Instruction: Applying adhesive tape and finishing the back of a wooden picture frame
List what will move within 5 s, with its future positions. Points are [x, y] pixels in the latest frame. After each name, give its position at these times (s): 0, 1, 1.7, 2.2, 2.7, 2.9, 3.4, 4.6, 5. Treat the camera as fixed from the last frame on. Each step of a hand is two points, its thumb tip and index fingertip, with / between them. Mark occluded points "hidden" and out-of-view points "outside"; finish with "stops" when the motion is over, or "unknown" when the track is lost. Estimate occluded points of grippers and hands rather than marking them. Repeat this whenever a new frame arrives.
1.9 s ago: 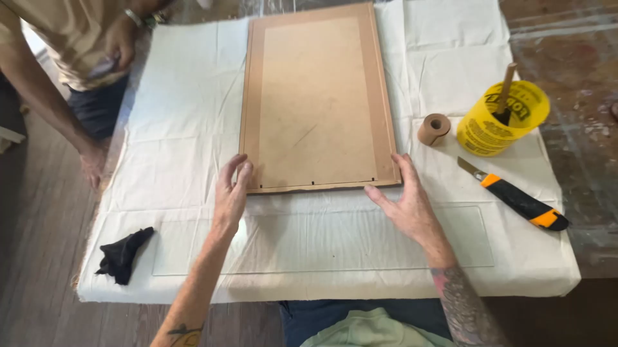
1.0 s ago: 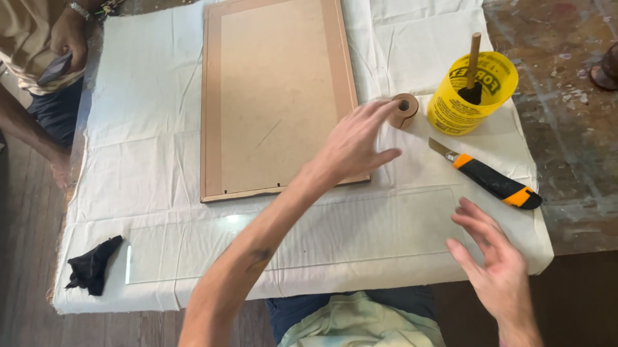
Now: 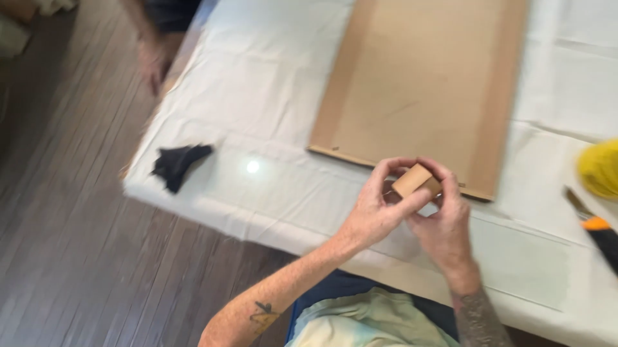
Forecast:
brown paper tape roll: [415, 182] [347, 143] [348, 143] [347, 144] [347, 143] [351, 144] [441, 162] [536, 196] [532, 196]
left hand: [429, 194]/[415, 161] [318, 144]/[315, 139] [317, 148]/[316, 138] [314, 146]/[315, 142] [313, 146]/[309, 147] [316, 148]/[311, 146] [316, 151]/[320, 142] [311, 150]/[313, 149] [309, 151]/[311, 149]
right hand: [394, 200]/[423, 158] [338, 162]/[347, 130] [341, 164]/[350, 132] [343, 164]/[351, 133] [343, 162]/[350, 132] [345, 163]/[355, 132] [435, 190]/[445, 147] [523, 215]/[530, 181] [520, 216]/[524, 182]

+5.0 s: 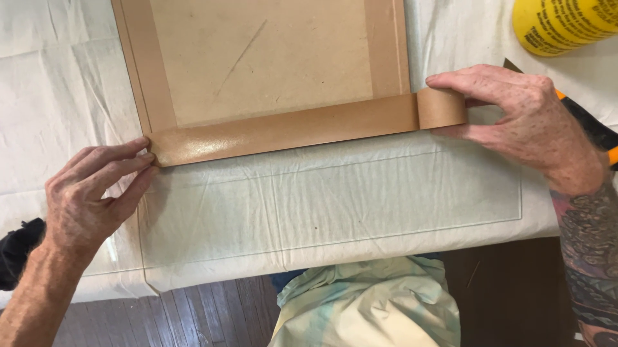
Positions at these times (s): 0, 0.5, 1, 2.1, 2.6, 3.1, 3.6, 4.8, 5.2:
brown paper tape roll: [441, 108] [429, 111] [426, 111] [456, 92] [481, 106] [499, 124] stops
left hand: [152, 161]/[150, 161] [155, 165]/[150, 159] [157, 169]/[151, 159] [397, 129]/[392, 104] [469, 215]/[450, 187] [499, 194]/[485, 190] [505, 114]/[493, 90] [491, 111]/[481, 95] [491, 120]/[483, 106]
right hand: [439, 132]/[432, 83] [435, 132]/[425, 88] [427, 139]/[421, 86] [500, 85]/[474, 75] [493, 94]/[481, 81] [537, 190]/[527, 165] [528, 114]/[528, 89] [504, 104]/[515, 92] [514, 108]/[518, 105]

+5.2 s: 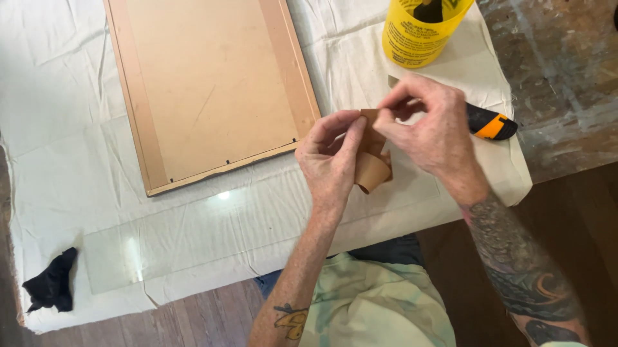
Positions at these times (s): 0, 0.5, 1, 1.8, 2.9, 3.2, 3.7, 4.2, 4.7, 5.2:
black and orange utility knife: [482, 120] [482, 120] [482, 120] [482, 120] [482, 120] [446, 109] [470, 144] [439, 130] [431, 127] [432, 124]
left hand: [364, 120]/[355, 112] [369, 124]/[348, 123] [370, 128]/[349, 130] [375, 132]/[356, 134] [360, 135]/[348, 125] [354, 134]/[350, 125] [348, 131]/[344, 123] [358, 145]/[356, 126] [371, 144]/[368, 136] [370, 144]/[369, 131]
right hand: [380, 110]/[380, 107] [380, 115]/[378, 105] [383, 118]/[384, 112] [375, 124]/[377, 118] [438, 114]/[438, 113] [440, 125]/[450, 90] [467, 155]/[459, 128] [441, 138]/[430, 113] [436, 134]/[430, 112] [439, 129]/[431, 107]

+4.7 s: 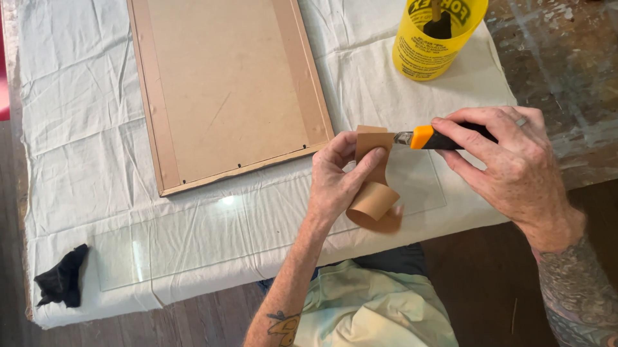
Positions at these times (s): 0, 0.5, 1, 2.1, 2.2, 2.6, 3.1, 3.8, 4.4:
brown paper tape roll: [372, 129] [372, 129] [372, 129] [372, 129] [372, 129] [372, 129] [369, 138] [350, 78] [350, 73]
brown paper tape strip: hidden hidden hidden [375, 197] [373, 199] [372, 168] [312, 188] [323, 213] [617, 251]
black and orange utility knife: [439, 137] [440, 134] [452, 135] [469, 115] [488, 111] [455, 116] [424, 111] stops
left hand: [380, 152]/[376, 144] [379, 152]/[378, 139] [379, 155]/[379, 142] [381, 161]/[383, 150] [381, 160]/[384, 151] [354, 140]/[358, 109] [302, 167]/[326, 156] [315, 190]/[328, 183] outside
right hand: [443, 144]/[438, 122] [446, 139]/[439, 117] [456, 142]/[451, 119] [477, 127]/[477, 92] [485, 117]/[489, 85] [454, 135]/[452, 98] [379, 143]/[365, 119] [348, 69]/[374, 63] [607, 247]/[616, 237]

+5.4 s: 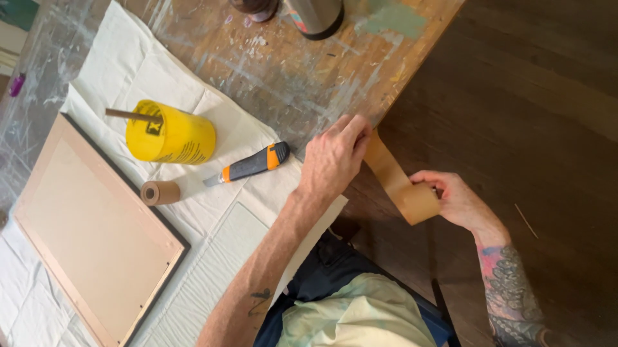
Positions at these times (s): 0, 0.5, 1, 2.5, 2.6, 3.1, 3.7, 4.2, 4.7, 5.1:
brown paper tape strip: [398, 183] [408, 194] [413, 183] [404, 176] [405, 175] [396, 172] [372, 149] [333, 124] [305, 109] [296, 104]
left hand: [368, 140]/[369, 133] [357, 140]/[367, 133] [348, 165]/[365, 141] [360, 139]/[367, 133] [361, 139]/[367, 133] [355, 137]/[357, 126] [326, 113]/[322, 103] [264, 82]/[260, 68] [231, 60]/[222, 51] [212, 52]/[205, 41]
right hand: [411, 206]/[407, 181] [431, 225]/[429, 205] [442, 210]/[436, 202] [444, 205]/[448, 194] [446, 203]/[450, 193] [435, 203]/[436, 201] [419, 184]/[417, 185] [390, 166]/[395, 165] [370, 151]/[378, 157] [361, 146]/[377, 148]

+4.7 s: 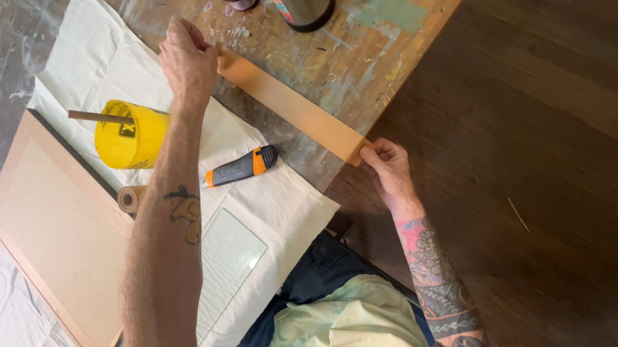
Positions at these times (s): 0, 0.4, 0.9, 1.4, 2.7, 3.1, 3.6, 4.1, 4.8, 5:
brown paper tape strip: [292, 106] [281, 101] [273, 98] [353, 158] outside outside stops
foam brush with wooden handle: [102, 118] [102, 118] [102, 118] [102, 118] [102, 118] [102, 118] [111, 125] [110, 137] outside hidden
left hand: [211, 49]/[200, 39] [190, 40]/[180, 28] [170, 43]/[165, 30] [296, 120]/[287, 101] outside outside [170, 149]/[92, 123] [190, 153]/[104, 128] [200, 129]/[98, 112] [201, 162]/[99, 156]
right hand: [362, 150]/[371, 156] [353, 147]/[370, 148] [353, 146]/[361, 146] [410, 185]/[412, 187] [184, 289]/[181, 295] [160, 213]/[161, 214] [107, 124]/[128, 110] [112, 127]/[110, 116] outside unknown

